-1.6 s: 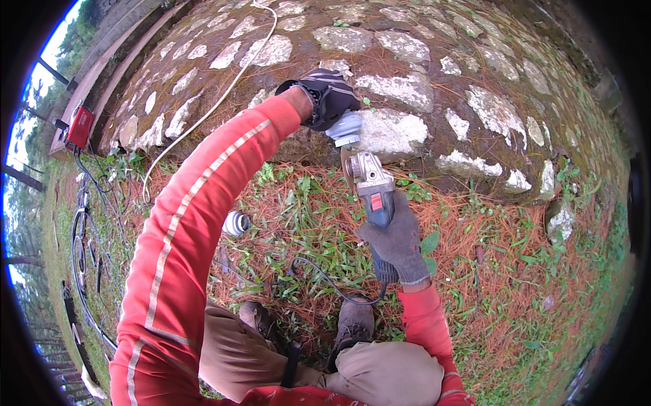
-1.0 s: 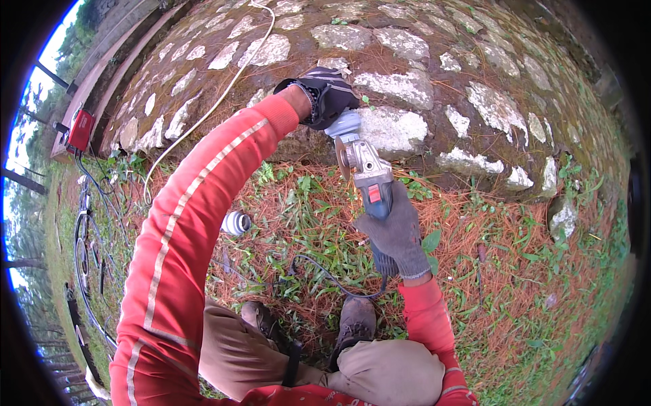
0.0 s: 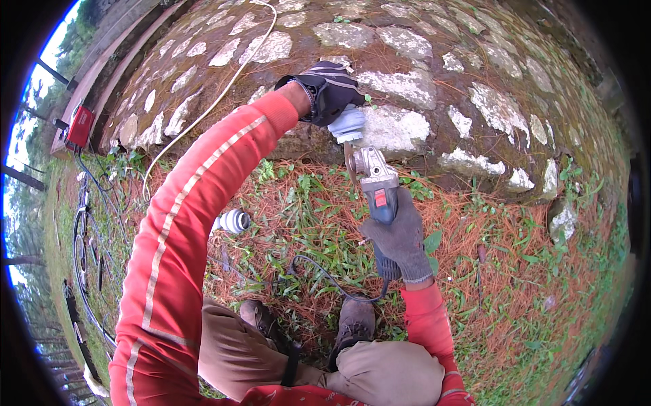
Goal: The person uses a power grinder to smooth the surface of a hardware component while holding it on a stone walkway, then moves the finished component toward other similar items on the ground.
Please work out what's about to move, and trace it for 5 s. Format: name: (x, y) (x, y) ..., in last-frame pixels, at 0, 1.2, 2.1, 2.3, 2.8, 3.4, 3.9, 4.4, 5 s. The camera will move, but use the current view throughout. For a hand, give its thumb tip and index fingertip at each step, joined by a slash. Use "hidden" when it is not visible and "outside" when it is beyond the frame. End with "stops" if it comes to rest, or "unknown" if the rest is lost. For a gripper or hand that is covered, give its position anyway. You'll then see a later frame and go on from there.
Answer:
angle grinder: (378, 191) (382, 195) (377, 187) (383, 198) (398, 227) (400, 229) (389, 234) (378, 229) (380, 211)
gray ball-topped metal finial: (347, 122) (350, 122) (348, 122) (348, 123) (218, 191) (223, 195) (223, 195) hidden hidden
gray ball-topped metal finial: hidden hidden hidden hidden hidden (149, 289) (174, 300) (182, 187) (327, 120)
left hand: (333, 105)/(356, 102) (340, 106)/(364, 104) (339, 107)/(364, 103) (337, 106)/(363, 101) (207, 206)/(208, 185) (175, 247)/(160, 241) (174, 283)/(173, 284) (191, 174)/(187, 150) (343, 107)/(332, 80)
right hand: (366, 223)/(384, 198) (367, 228)/(386, 203) (364, 218)/(383, 189) (370, 230)/(388, 203) (382, 256)/(396, 227) (383, 257)/(400, 222) (375, 263)/(389, 233) (360, 259)/(379, 235) (363, 241)/(384, 214)

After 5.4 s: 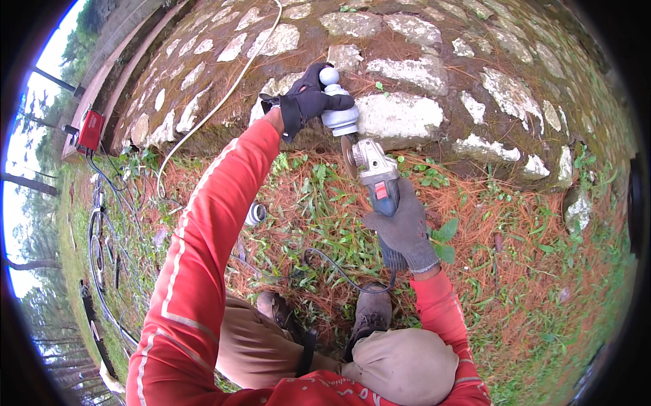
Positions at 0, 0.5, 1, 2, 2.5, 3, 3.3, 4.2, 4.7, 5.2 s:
left hand: (349, 100)/(332, 68) (351, 102)/(333, 70) (353, 99)/(335, 70) (356, 100)/(336, 71) (369, 101)/(343, 83) (370, 101)/(342, 83) (368, 101)/(347, 88) (354, 75)/(344, 72) (352, 75)/(343, 71) (358, 76)/(341, 70)

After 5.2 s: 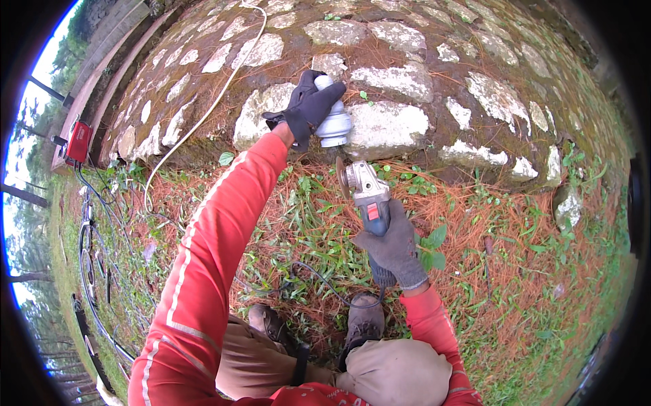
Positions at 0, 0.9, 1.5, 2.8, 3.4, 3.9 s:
angle grinder: (371, 204) (366, 192) (367, 200) (371, 209) (367, 197) (368, 194)
left hand: (342, 86)/(325, 80) (337, 86)/(321, 83) (344, 84)/(333, 93) (327, 83)/(323, 83) (325, 93)/(320, 82) (326, 92)/(319, 81)
right hand: (359, 235)/(379, 204) (352, 223)/(374, 189) (354, 233)/(374, 202) (357, 240)/(376, 212) (354, 230)/(371, 202) (354, 227)/(372, 199)

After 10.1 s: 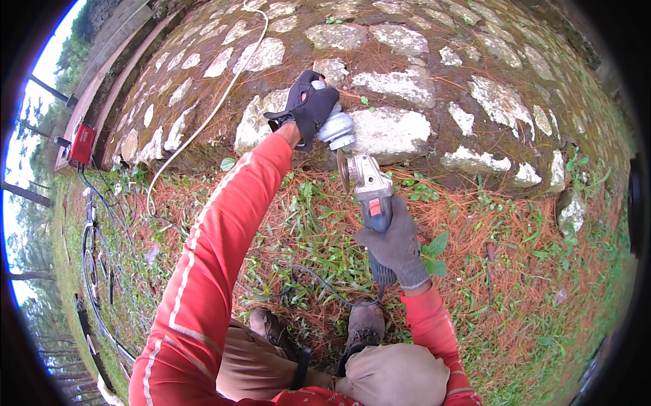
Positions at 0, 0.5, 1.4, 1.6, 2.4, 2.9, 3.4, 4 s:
angle grinder: (373, 200) (372, 198) (376, 204) (373, 204) (368, 202) (370, 213) (374, 205) (371, 203)
left hand: (335, 92)/(323, 86) (333, 94)/(322, 88) (345, 97)/(333, 84) (341, 97)/(329, 82) (340, 97)/(328, 83) (345, 94)/(329, 84) stops

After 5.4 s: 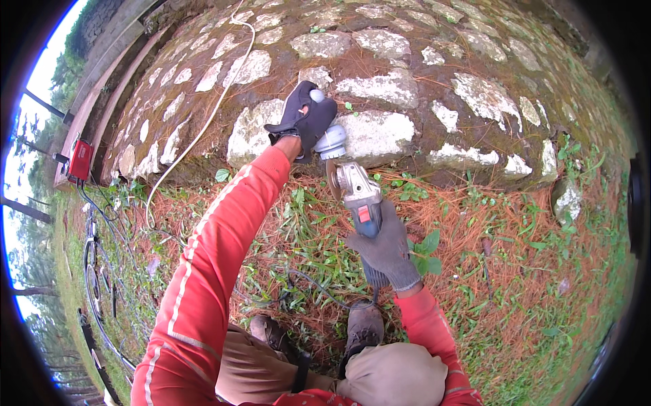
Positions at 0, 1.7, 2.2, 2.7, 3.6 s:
angle grinder: (363, 207) (382, 231) (344, 248) (339, 254) (339, 262)
gray ball-topped metal finial: (330, 135) (214, 242) (233, 244) (241, 254) (261, 279)
left hand: (328, 100)/(319, 97) (205, 241)/(208, 241) (224, 257)/(238, 253) (233, 264)/(233, 266) (237, 267)/(225, 259)
right hand: (351, 237)/(370, 206) (375, 254)/(375, 232) (342, 264)/(343, 245) (331, 272)/(337, 254) (331, 276)/(348, 254)

